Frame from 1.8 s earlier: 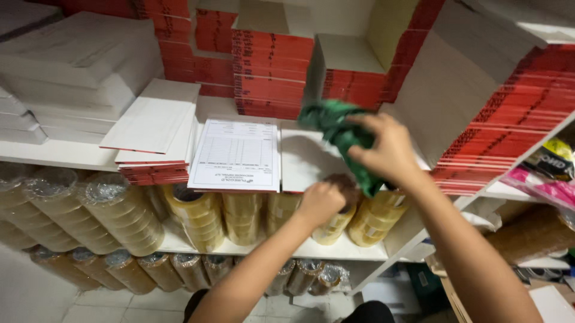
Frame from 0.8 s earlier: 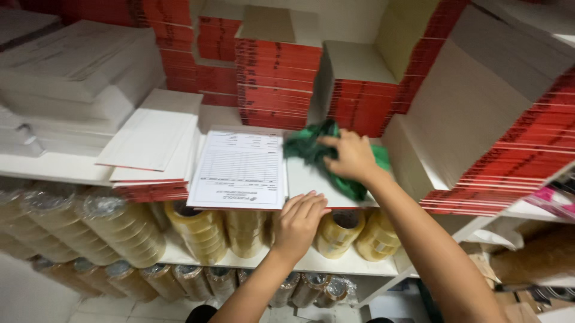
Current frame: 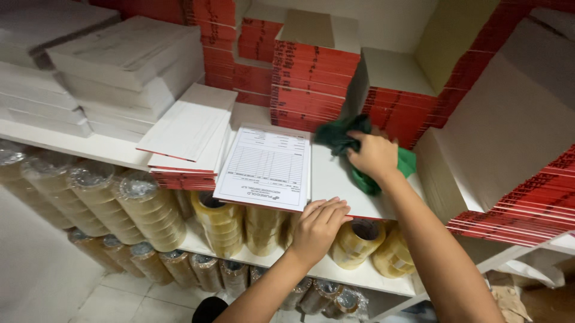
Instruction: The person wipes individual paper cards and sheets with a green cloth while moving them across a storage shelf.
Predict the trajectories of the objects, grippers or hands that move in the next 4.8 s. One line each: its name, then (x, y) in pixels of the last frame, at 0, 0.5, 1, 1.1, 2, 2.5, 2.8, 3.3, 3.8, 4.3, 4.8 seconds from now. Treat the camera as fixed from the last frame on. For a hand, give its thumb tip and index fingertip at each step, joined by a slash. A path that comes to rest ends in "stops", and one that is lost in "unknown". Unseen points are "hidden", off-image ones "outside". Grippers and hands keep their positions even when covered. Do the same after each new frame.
green cloth: (358, 151) (393, 226) (475, 214) (466, 200) (399, 172) (358, 164) (388, 174) (395, 173) (450, 184) (396, 170) (388, 171)
white pad with red binding: (343, 181) (342, 176) (370, 145) (371, 156) (351, 178) (330, 174) (347, 176) (313, 125) (362, 195) (355, 173) (574, 37)
left hand: (353, 222)/(349, 215) (349, 216)/(348, 215) (326, 151)/(323, 155) (320, 151)/(317, 157) (320, 177)/(313, 165) (318, 179)/(312, 166) (331, 178)/(319, 161) (285, 134)/(273, 109) (360, 225)/(379, 232) (314, 196)/(338, 188) (458, 62)/(556, 38)
right hand: (347, 156)/(347, 140) (384, 238)/(380, 210) (475, 228)/(493, 197) (465, 214)/(483, 182) (385, 169)/(392, 155) (351, 161)/(356, 145) (377, 174)/(382, 161) (398, 176)/(403, 154) (451, 193)/(460, 167) (392, 163)/(396, 148) (384, 171)/(389, 153)

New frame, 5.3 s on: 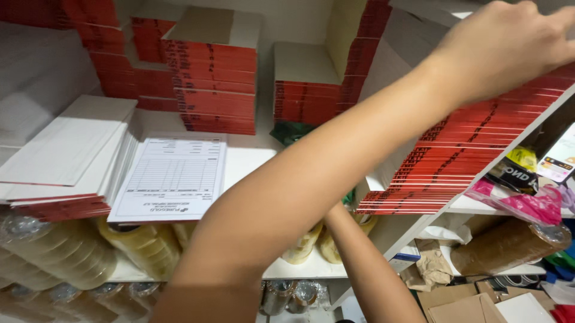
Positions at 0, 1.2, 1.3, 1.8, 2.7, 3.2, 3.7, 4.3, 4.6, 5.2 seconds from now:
green cloth: (292, 135) (295, 144) (292, 145) (298, 145) (308, 160) (321, 138) (268, 162) (261, 162) (264, 166) (282, 171)
white pad with red binding: (530, 11) (487, 28) (487, 28) hidden hidden hidden hidden hidden hidden hidden
printed form pad with red binding: (172, 177) (172, 177) (172, 177) (172, 177) (172, 161) (261, 179) (247, 184) stops
left hand: (545, 34)/(561, 52) (504, 74)/(419, 24) (501, 76)/(420, 30) (439, 170)/(404, 113) (181, 199)/(181, 187) (234, 210)/(246, 211) (227, 217)/(230, 211) (227, 217)/(227, 209) stops
right hand: (292, 160)/(290, 153) (297, 158)/(297, 140) (296, 160)/(297, 142) (299, 158)/(303, 140) (305, 160)/(307, 145) (326, 146)/(327, 127) (261, 160)/(259, 148) (252, 157)/(250, 145) (256, 165)/(256, 153) (275, 169)/(273, 156)

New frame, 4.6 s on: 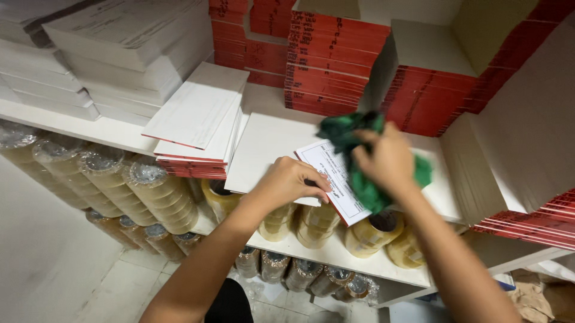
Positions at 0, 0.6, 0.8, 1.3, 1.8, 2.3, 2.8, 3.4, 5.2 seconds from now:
green cloth: (364, 157) (383, 165) (351, 196) (393, 168) (441, 225) (465, 187) (340, 150) (322, 152) (416, 133)
printed form pad with red binding: (346, 176) (347, 174) (373, 160) (351, 174) (356, 160) (345, 166) (342, 162) (372, 168) outside
left hand: (328, 206)/(329, 198) (326, 205)/(327, 196) (325, 204)/(326, 196) (328, 206)/(328, 194) (347, 177)/(356, 175) (307, 134)/(303, 139) (297, 140)/(293, 137) (302, 129)/(279, 122) outside
right hand: (357, 154)/(357, 141) (376, 162)/(375, 147) (345, 196)/(336, 172) (384, 166)/(384, 151) (449, 231)/(452, 205) (473, 197)/(482, 169) (333, 140)/(331, 125) (323, 150)/(322, 131) (426, 139)/(425, 155)

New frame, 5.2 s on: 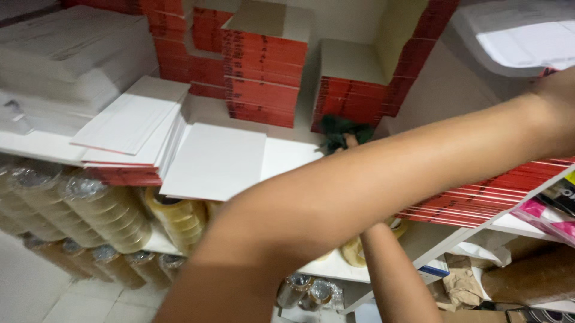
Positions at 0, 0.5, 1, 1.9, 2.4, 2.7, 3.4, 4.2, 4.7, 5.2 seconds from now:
green cloth: (343, 135) (336, 141) (336, 132) (369, 188) (321, 269) (328, 283) (321, 289) (314, 286) (316, 295) (310, 294)
printed form pad with red binding: (530, 40) (559, 24) (537, 19) (536, 15) (358, 99) (317, 110) (322, 177) (315, 170) stops
white pad with red binding: (217, 161) (217, 161) (217, 161) (217, 161) (217, 161) (217, 161) (217, 161) (221, 163) (221, 148) (246, 158)
left hand: (539, 96)/(541, 120) outside outside (501, 27)/outside (298, 97)/(315, 75) (300, 105)/(310, 91) (303, 188)/(315, 182) (230, 214)/(229, 171) (217, 188)/(231, 169) (225, 181)/(238, 184)
right hand: (351, 139)/(351, 153) (336, 151)/(337, 133) (336, 150)/(333, 135) (340, 156)/(342, 168) (332, 278)/(319, 260) (335, 290)/(324, 272) (327, 297)/(318, 282) (322, 294)/(311, 280) (322, 304)/(315, 287) (318, 302)/(309, 285)

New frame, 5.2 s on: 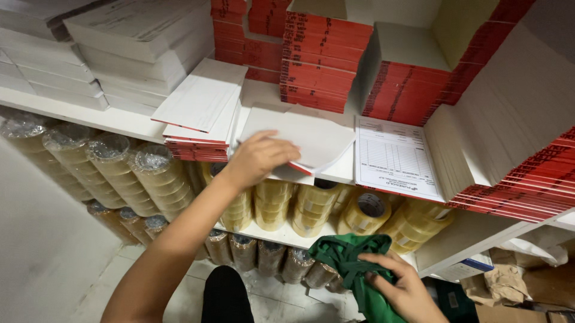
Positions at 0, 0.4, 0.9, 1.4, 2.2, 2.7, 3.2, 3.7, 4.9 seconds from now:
green cloth: (361, 271) (378, 152) (316, 126) (307, 146) (328, 128) (320, 131) (322, 202) (424, 197) (345, 132)
white pad with red binding: (301, 139) (290, 147) (278, 146) (276, 148) (278, 145) (277, 146) (291, 139) (301, 131) (304, 146)
left hand: (287, 159)/(301, 163) (278, 184)/(282, 174) (278, 184)/(275, 179) (279, 181)/(277, 177) (279, 178)/(277, 174) (278, 178)/(276, 176) (278, 183)/(272, 180) (286, 151)/(314, 138) (273, 129)/(270, 124)
right hand: (369, 279)/(359, 262) (384, 152)/(381, 132) (305, 123)/(301, 113) (295, 144)/(292, 135) (314, 125)/(311, 113) (307, 125)/(306, 113) (310, 203)/(298, 181) (427, 196)/(419, 175) (335, 124)/(339, 114)

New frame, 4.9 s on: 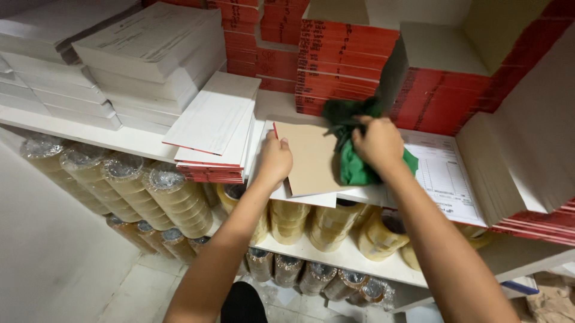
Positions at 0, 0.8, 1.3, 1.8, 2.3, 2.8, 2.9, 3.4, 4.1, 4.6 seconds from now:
green cloth: (364, 144) (330, 156) (367, 150) (338, 154) (355, 181) (329, 164) (329, 163) (332, 165) (347, 148) (361, 159)
white pad with red binding: (319, 159) (314, 160) (318, 160) (311, 162) (354, 57) (437, 174) (437, 174) (434, 167) (446, 191) (446, 191)
white pad with red binding: (301, 197) (301, 197) (301, 197) (301, 197) (301, 197) (301, 197) (301, 197) (301, 197) (291, 168) (302, 175)
left hand: (285, 142)/(282, 137) (284, 137)/(281, 134) (284, 139)/(280, 134) (308, 136)/(284, 125) (365, 110)/(420, 71) (473, 223)/(496, 226) (478, 215)/(500, 217) (482, 253)/(491, 205) (301, 202)/(303, 181) (298, 192)/(302, 180)
right hand: (353, 135)/(357, 124) (325, 147)/(327, 136) (360, 144)/(361, 133) (339, 149)/(336, 136) (317, 147)/(323, 160) (319, 159)/(319, 146) (319, 158)/(319, 146) (318, 160)/(320, 145) (344, 129)/(342, 118) (362, 147)/(355, 130)

